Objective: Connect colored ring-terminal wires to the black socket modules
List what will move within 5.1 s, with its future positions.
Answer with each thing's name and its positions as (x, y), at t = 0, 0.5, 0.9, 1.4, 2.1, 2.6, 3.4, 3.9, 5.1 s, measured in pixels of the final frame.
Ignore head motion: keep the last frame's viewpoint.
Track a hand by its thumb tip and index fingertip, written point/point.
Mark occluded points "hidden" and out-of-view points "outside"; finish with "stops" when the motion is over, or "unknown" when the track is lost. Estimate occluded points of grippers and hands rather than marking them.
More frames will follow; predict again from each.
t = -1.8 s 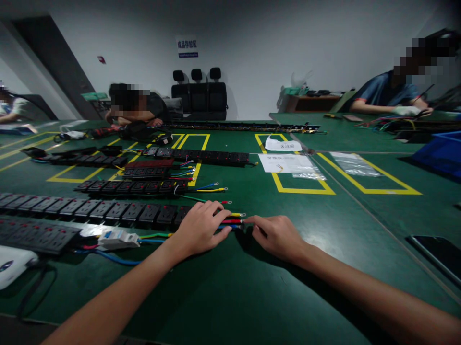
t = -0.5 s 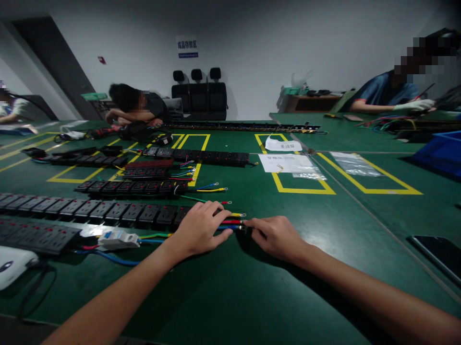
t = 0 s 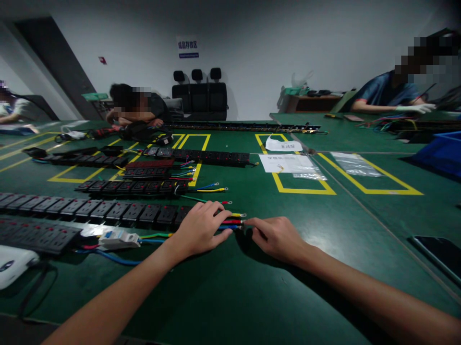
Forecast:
long black socket strip with colored wires: (105, 210) (105, 210) (105, 210) (105, 210) (105, 210) (105, 210) (105, 210) (92, 215) (30, 240)
left hand: (231, 231)/(231, 216) (231, 230)/(231, 216) (231, 230)/(231, 215) (231, 230)/(231, 216) (231, 229)/(231, 216) (231, 229)/(231, 216) (231, 227)/(231, 216) (232, 226)/(231, 220) (209, 227)/(211, 212)
right hand: (255, 228)/(245, 224) (254, 231)/(242, 226) (254, 227)/(244, 217) (255, 227)/(245, 225) (255, 228)/(245, 223) (255, 227)/(244, 218) (255, 229)/(245, 226) (254, 226)/(245, 219) (260, 220)/(249, 212)

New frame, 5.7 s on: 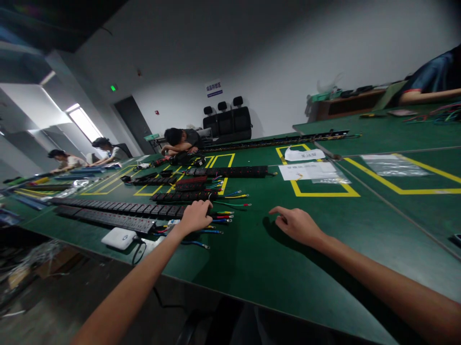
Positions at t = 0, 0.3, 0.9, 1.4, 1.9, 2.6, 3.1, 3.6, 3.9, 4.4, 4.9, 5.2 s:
long black socket strip with colored wires: (133, 208) (154, 206) stops
medium black socket strip with colored wires: (184, 197) (182, 198) (168, 198) stops
short black socket module with colored wires: (190, 187) (190, 187) (190, 187) (190, 187) (198, 187) (220, 191) (228, 197) (234, 199) stops
left hand: (207, 216)/(210, 208) (213, 205)/(213, 199) (202, 198)/(200, 192) (193, 190)/(200, 183) (208, 190)/(211, 183) (238, 193)/(236, 185) (248, 203)/(246, 188) (257, 208)/(255, 193) (255, 207)/(253, 191) stops
right hand: (279, 217)/(270, 215) (277, 219)/(268, 216) (275, 219)/(267, 218) (274, 219)/(267, 218) (274, 217)/(267, 217) (282, 205)/(278, 201) (277, 207)/(276, 190) (282, 203)/(284, 201) (285, 199)/(288, 188) (286, 208)/(287, 193) (289, 202)/(287, 192) (323, 174)/(307, 173)

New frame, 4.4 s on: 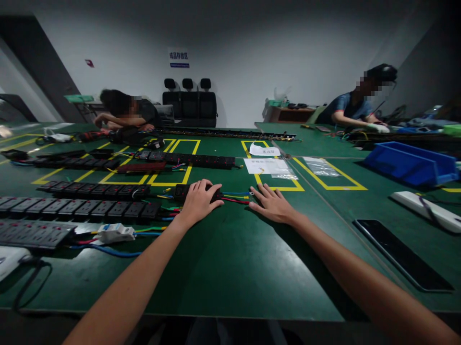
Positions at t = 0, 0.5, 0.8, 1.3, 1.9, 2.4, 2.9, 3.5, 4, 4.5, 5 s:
right hand: (250, 203)/(251, 188) (254, 198)/(251, 187) (286, 173)/(270, 170) (245, 203)/(240, 195) (249, 200)/(247, 184) (252, 200)/(246, 192) (251, 199)/(250, 195) (251, 198)/(250, 188) (250, 199)/(253, 194) stops

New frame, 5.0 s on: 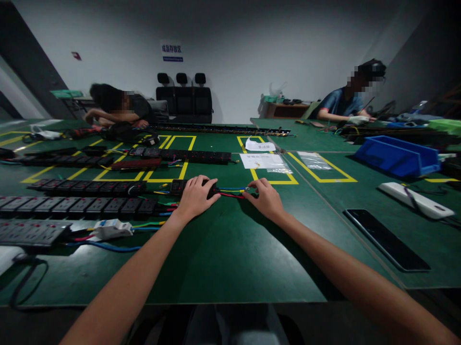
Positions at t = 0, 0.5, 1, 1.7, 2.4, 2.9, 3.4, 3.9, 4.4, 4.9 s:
right hand: (245, 192)/(249, 188) (246, 191)/(249, 189) (247, 191)/(250, 193) (247, 194)/(248, 186) (246, 197)/(244, 187) (245, 197)/(244, 190) (245, 198)/(244, 191) (248, 200)/(242, 188) (249, 193)/(246, 189) (245, 192)/(249, 198)

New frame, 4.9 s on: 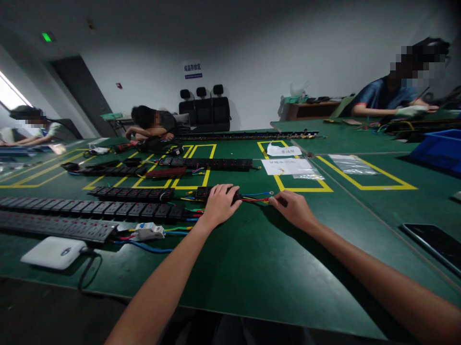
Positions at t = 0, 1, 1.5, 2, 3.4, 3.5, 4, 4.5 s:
right hand: (270, 199)/(275, 205) (272, 197)/(276, 205) (275, 200)/(274, 194) (270, 205)/(273, 207) (270, 197)/(265, 195) (270, 197)/(264, 194) (271, 194)/(267, 193) (270, 191)/(266, 190)

